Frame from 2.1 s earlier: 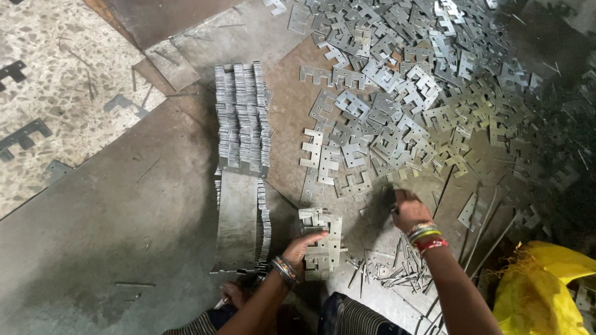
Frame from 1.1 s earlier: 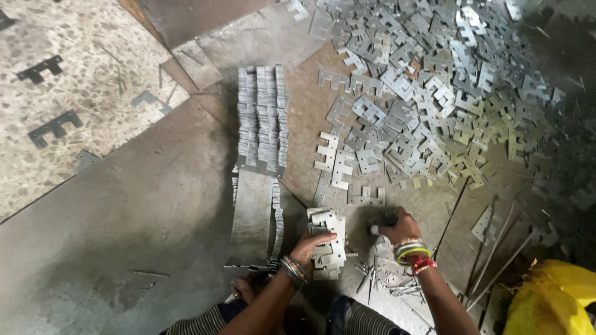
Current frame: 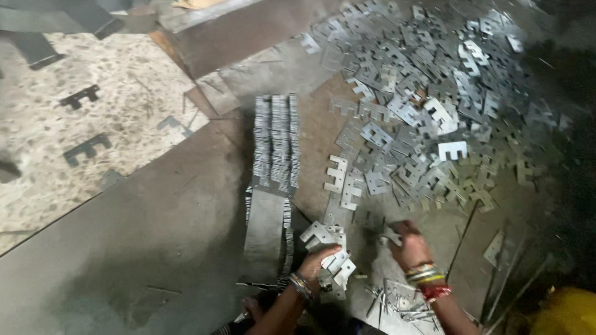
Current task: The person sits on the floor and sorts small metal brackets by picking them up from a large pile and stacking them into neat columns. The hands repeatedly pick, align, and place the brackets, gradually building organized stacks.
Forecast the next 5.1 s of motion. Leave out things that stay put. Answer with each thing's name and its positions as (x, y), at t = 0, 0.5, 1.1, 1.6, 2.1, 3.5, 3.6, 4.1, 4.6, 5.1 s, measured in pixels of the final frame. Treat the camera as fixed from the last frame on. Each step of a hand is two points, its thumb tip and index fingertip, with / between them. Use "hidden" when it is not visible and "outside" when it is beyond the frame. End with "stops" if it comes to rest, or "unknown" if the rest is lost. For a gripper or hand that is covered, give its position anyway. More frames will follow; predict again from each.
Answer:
bundle of E-shaped metal brackets: (330, 253) (332, 249) (328, 250) (336, 255) (339, 257) (338, 255) (339, 255) (345, 257) stops
E-shaped metal bracket: hidden hidden hidden (400, 253) (400, 251) (383, 244) (380, 240) (356, 246) (358, 249) hidden
left hand: (332, 250)/(340, 248) (335, 238)/(339, 232) (326, 245)/(337, 244) (336, 247)/(345, 246) (341, 241)/(350, 243) (338, 239)/(349, 241) (336, 236)/(349, 241) (329, 228)/(349, 231) (330, 228)/(350, 233) (337, 227)/(355, 236)
right hand: (389, 242)/(394, 224) (378, 219)/(379, 205) (342, 185)/(348, 155) (405, 237)/(410, 216) (396, 252)/(406, 239) (394, 242)/(397, 235) (390, 241)/(390, 237) (363, 250)/(363, 239) (373, 253)/(373, 236) (383, 292)/(366, 281)

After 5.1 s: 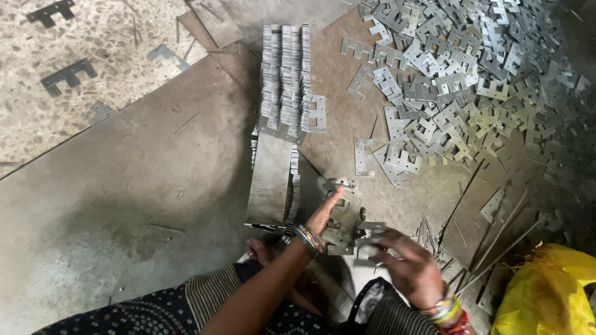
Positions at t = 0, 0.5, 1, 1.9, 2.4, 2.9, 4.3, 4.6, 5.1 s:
bundle of E-shaped metal brackets: (344, 216) (340, 216) (337, 216) (337, 214) (334, 210) (338, 212) (343, 213) (384, 178) (380, 189)
E-shaped metal bracket: hidden (397, 161) (397, 161) (391, 178) (390, 175) (375, 166) hidden hidden hidden
left hand: (338, 186)/(355, 196) (344, 199)/(355, 204) (338, 195)/(349, 200) (340, 202)/(347, 200) (335, 198)/(345, 199) (335, 194)/(348, 198) (343, 199)/(356, 201) (385, 201)/(387, 162) (397, 179)/(374, 168)
right hand: (384, 252)/(369, 241) (367, 239)/(385, 233) (388, 231)/(388, 218) (404, 192)/(405, 178) (382, 192)/(390, 180) (366, 175)/(386, 158) (384, 220)/(363, 212) (395, 213)/(426, 179) (381, 208)/(401, 180)

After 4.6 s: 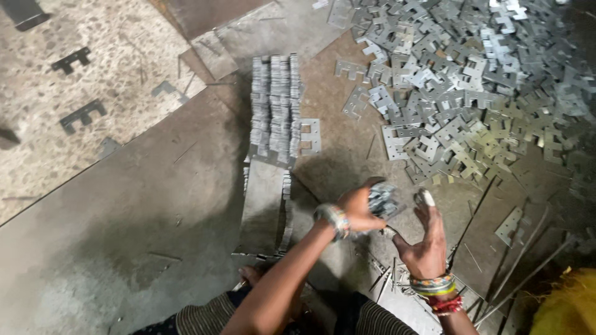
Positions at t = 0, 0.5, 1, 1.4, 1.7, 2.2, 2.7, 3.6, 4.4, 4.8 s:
bundle of E-shaped metal brackets: (383, 200) (386, 209) (389, 198) (386, 194) (395, 202) (390, 200) (390, 209) (367, 213) (274, 168) (277, 168)
left hand: (385, 224)/(386, 184) (399, 200)/(378, 188) (370, 148)/(375, 151) (372, 145)/(390, 152) (377, 160)/(392, 168) (375, 161)/(383, 158) (369, 222)/(388, 178) (347, 217)/(377, 177) (270, 183)/(237, 128) (276, 186)/(247, 130)
right hand: (395, 237)/(424, 202) (386, 230)/(405, 201) (381, 215)/(420, 184) (380, 215)/(418, 179) (381, 217)/(412, 193) (386, 219)/(419, 190) (388, 229)/(413, 197) (363, 232)/(379, 200) (286, 189)/(314, 141) (288, 192)/(309, 154)

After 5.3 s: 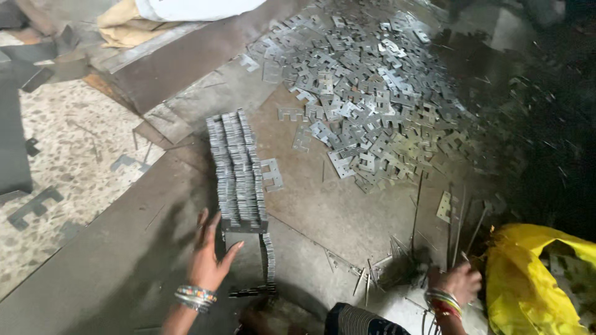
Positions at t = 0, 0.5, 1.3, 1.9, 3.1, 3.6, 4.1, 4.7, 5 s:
long bent metal wire tongs: (460, 253) (436, 202) (391, 166) (415, 203) (389, 223) (363, 139) (360, 139) (378, 201) (367, 222)
pile of loose metal brackets: (368, 98) (368, 98) (369, 96) (372, 116) (368, 123) (352, 111) (350, 107) (354, 125) (356, 131)
left hand: (240, 242)/(215, 211) (290, 281)/(280, 263) (283, 283)/(271, 272) (282, 282)/(270, 269) (289, 284)/(270, 270) (291, 290)/(292, 282) (291, 292)/(292, 283) (316, 319)/(310, 310) (315, 314)/(312, 305)
right hand: (448, 270)/(472, 261) (426, 217)/(438, 217) (385, 199)/(391, 187) (404, 251)/(418, 233) (389, 264)/(400, 244) (368, 173)/(373, 158) (370, 170)/(369, 159) (396, 230)/(400, 219) (404, 254)/(403, 241)

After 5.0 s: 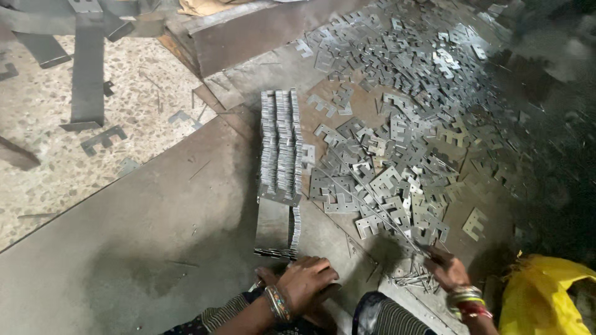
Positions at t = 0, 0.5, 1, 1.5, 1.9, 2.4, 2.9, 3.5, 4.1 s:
long bent metal wire tongs: (391, 223) (483, 242) (464, 255) stops
pile of loose metal brackets: (400, 130) (427, 144) stops
left hand: (335, 289)/(332, 281) (349, 295)/(345, 281) (370, 247)/(359, 222) (362, 252)/(359, 228) (351, 232)/(348, 229) (361, 220)/(359, 211) (361, 216)/(358, 208) (356, 219)/(350, 209) (354, 216)/(353, 213)
right hand: (423, 260)/(424, 248) (496, 301)/(495, 301) (435, 253)/(445, 244) (423, 242)/(429, 230) (427, 243)/(428, 236) (399, 208)/(413, 197) (401, 215)/(407, 202) (412, 202)/(414, 198) (406, 222)/(420, 212)

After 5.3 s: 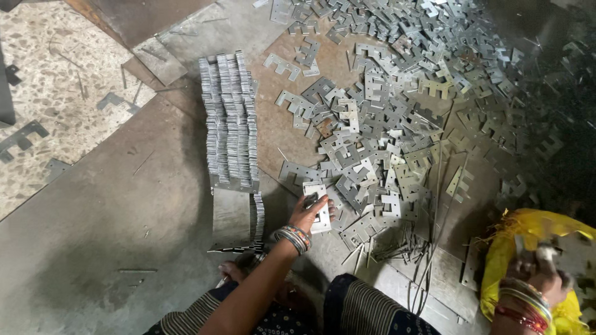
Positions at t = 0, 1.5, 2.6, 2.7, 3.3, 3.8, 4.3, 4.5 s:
small stack of E-shaped metal brackets: (318, 207) (301, 203) (297, 203) (298, 206) (308, 206) (308, 211) stops
E-shaped metal bracket: hidden hidden hidden hidden (341, 204) (351, 203) (346, 209) (329, 205)
left hand: (326, 199)/(324, 196) (284, 182)/(310, 187) (269, 181)/(304, 188) (271, 181)/(306, 188) (307, 207)/(300, 192) (307, 209)/(299, 199) (290, 186)/(295, 188) (299, 190)/(306, 195)
right hand: (517, 244)/(523, 238) (367, 174)/(354, 156) (341, 196)/(329, 178) (341, 208)/(322, 185) (347, 210)/(349, 203) (365, 209)/(367, 197) (361, 213)/(358, 199) (340, 213)/(339, 201)

